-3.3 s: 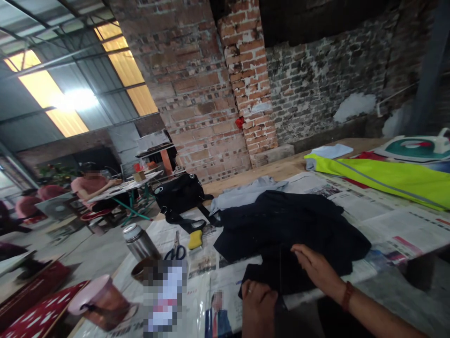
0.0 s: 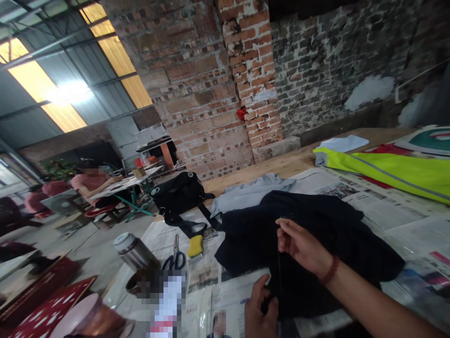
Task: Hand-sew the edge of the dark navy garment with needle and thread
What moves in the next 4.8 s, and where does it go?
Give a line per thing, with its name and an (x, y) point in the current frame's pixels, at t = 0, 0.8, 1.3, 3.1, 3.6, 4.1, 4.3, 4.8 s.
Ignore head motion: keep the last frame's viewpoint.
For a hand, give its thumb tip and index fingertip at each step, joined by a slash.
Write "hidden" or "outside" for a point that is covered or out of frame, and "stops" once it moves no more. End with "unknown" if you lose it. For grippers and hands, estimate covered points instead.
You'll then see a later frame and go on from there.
sewing needle with thread: (278, 223) (282, 241) (282, 241) (315, 293) (296, 326) (295, 325) hidden hidden
left hand: (275, 298)/(268, 277) (208, 267)/(205, 256) (207, 262)/(205, 255) unknown
right hand: (281, 223)/(278, 225) (284, 241)/(281, 242) (284, 241)/(281, 242) (320, 293)/(312, 293) (303, 330)/outside (301, 333)/outside (297, 332)/outside (312, 319)/(305, 325)

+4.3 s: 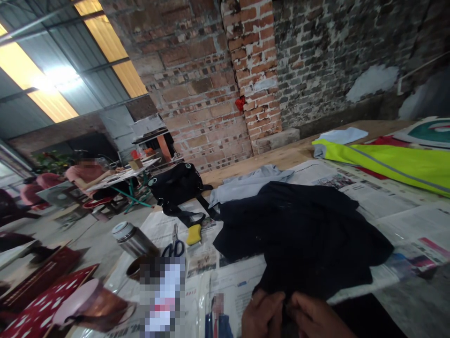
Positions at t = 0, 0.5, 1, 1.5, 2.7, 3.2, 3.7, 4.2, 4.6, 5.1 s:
dark navy garment: (300, 235) (299, 232) (297, 230) (298, 229) (296, 230) (296, 233) (296, 229) stops
sewing needle with thread: hidden hidden hidden hidden (277, 249) (291, 200) (299, 232) (305, 218) (294, 261) (302, 292)
left hand: (280, 304)/(286, 299) (276, 296)/(285, 289) (275, 276)/(283, 274) (282, 279)/(290, 276) (272, 274)/(277, 273) (272, 272)/(276, 271) (271, 266)/(275, 273) (279, 281)/(284, 287) (288, 298)/(296, 306) (296, 313)/(306, 322)
right hand: (289, 310)/(293, 324) (303, 299)/(297, 304) (296, 294)/(291, 292) (291, 278)/(287, 289) (278, 244)/(278, 253) (294, 202)/(292, 200) (303, 233)/(298, 233) (311, 219)/(305, 219) (304, 262)/(295, 267) (319, 300)/(308, 307)

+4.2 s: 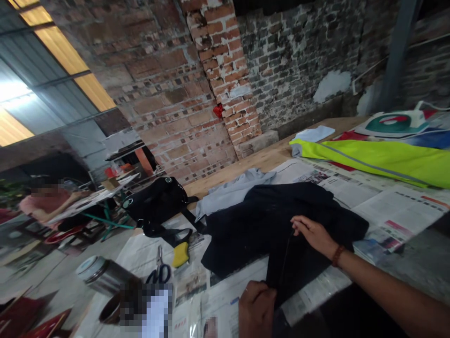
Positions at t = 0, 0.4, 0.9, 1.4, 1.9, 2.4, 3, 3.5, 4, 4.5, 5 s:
sewing needle with thread: (292, 222) (284, 270) (296, 303) (288, 299) hidden hidden (275, 276) (278, 214) (301, 197) (290, 313) (285, 306)
left hand: (273, 294)/(279, 299) (283, 312)/(292, 320) (293, 328)/(304, 335) (296, 324)/(306, 328) (286, 309)/(294, 310) (271, 291)/(269, 288) (269, 293)/(262, 277) (271, 299)/(269, 287) (275, 303)/(273, 291) (274, 300)/(275, 297) (277, 304)/(281, 301)
right hand: (297, 222)/(292, 222) (294, 271)/(286, 277) (313, 308)/(303, 319) (317, 312)/(290, 308) (295, 294)/(273, 283) (284, 295)/(274, 283) (276, 259)/(277, 271) (280, 217)/(274, 209) (300, 207)/(299, 202) (290, 313)/(291, 325) (287, 309)/(291, 322)

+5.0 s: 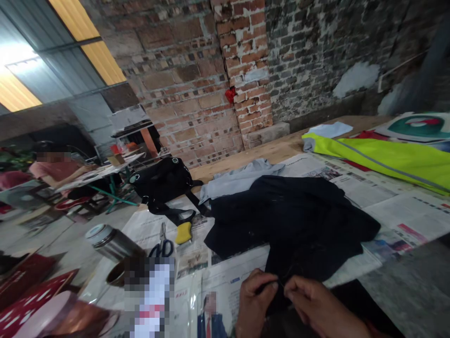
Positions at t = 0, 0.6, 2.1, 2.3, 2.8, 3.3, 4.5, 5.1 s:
sewing needle with thread: (283, 288) (278, 280) (281, 259) (281, 254) (282, 246) (287, 222) (267, 244) (272, 263)
left hand: (276, 286)/(279, 284) (273, 284)/(279, 284) (276, 288)/(262, 256) (274, 282)/(274, 274) (271, 279)/(271, 272) (269, 278)/(263, 264) (269, 275)/(267, 271) (269, 274)/(266, 270)
right hand: (285, 291)/(287, 303) (276, 281)/(277, 293) (281, 257)/(280, 264) (283, 254)/(283, 260) (283, 243)/(284, 250) (288, 220)/(289, 223) (275, 244)/(271, 244) (282, 266)/(274, 274)

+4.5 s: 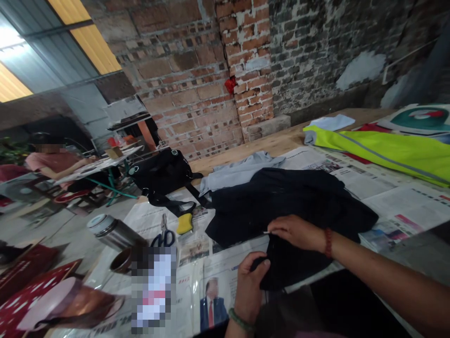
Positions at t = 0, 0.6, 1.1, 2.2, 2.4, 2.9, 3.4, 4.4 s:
sewing needle with thread: (266, 233) (271, 250) (269, 251) (273, 249) (278, 241) (304, 193) (332, 193) (277, 274)
left hand: (268, 261)/(266, 258) (268, 261)/(265, 257) (268, 260)/(266, 257) (268, 263)/(261, 245) (267, 264)/(259, 245) (267, 267)/(262, 248) (265, 265)/(258, 246) (269, 274)/(270, 262)
right hand: (274, 233)/(271, 233) (281, 253)/(273, 261) (274, 254)/(260, 249) (276, 247)/(273, 254) (282, 231)/(279, 236) (307, 196)/(304, 190) (330, 196)/(326, 192) (274, 275)/(277, 286)

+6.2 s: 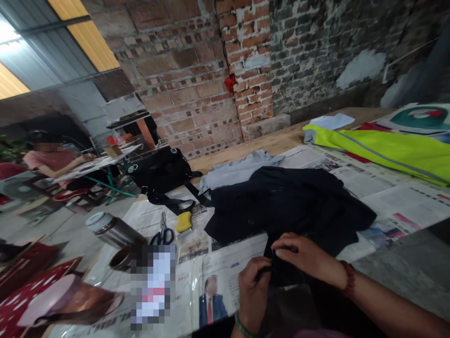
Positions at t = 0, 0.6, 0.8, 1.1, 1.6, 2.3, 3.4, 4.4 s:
sewing needle with thread: (273, 249) (270, 243) (270, 241) (275, 231) (288, 201) (268, 234) (267, 251) (273, 243)
left hand: (267, 272)/(273, 268) (265, 260)/(267, 254) (264, 259)/(266, 257) (265, 261)/(266, 259) (262, 258)/(263, 262) (263, 260)/(262, 264) (261, 259)/(261, 261) (260, 259)/(257, 259)
right hand: (278, 250)/(272, 254) (271, 237)/(274, 246) (269, 236)/(273, 245) (274, 224)/(276, 231) (289, 202)/(288, 199) (273, 233)/(269, 234) (276, 256)/(270, 264) (278, 246)/(270, 245)

